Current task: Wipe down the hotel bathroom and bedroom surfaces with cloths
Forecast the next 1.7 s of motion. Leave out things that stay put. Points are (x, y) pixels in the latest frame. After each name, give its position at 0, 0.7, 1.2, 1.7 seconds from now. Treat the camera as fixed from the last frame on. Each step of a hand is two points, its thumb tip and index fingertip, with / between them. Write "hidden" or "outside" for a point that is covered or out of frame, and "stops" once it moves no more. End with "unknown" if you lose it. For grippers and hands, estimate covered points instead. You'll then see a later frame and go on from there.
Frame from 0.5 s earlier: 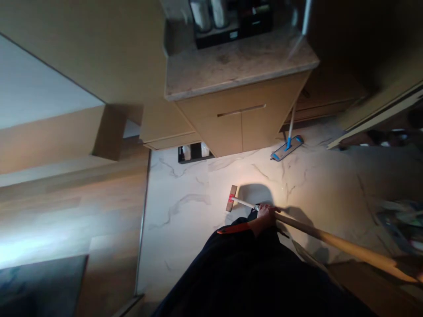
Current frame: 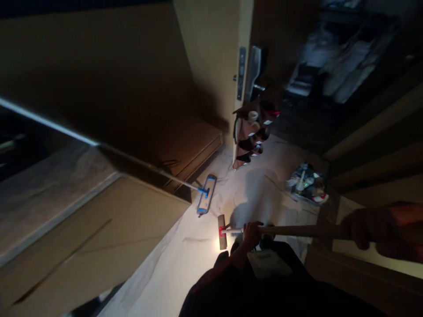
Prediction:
long wooden-handled broom with red head fitting: (288, 231) (350, 53) (380, 38) (387, 26)
left hand: (259, 232)/(263, 224) (345, 74)/(338, 80) (368, 52)/(366, 53) (385, 27)/(387, 23)

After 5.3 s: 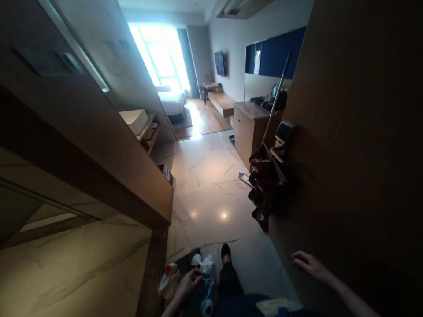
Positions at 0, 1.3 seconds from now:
left hand: (204, 275)/(203, 277) (208, 182)/(209, 186)
right hand: (295, 265)/(293, 267) (268, 185)/(271, 184)

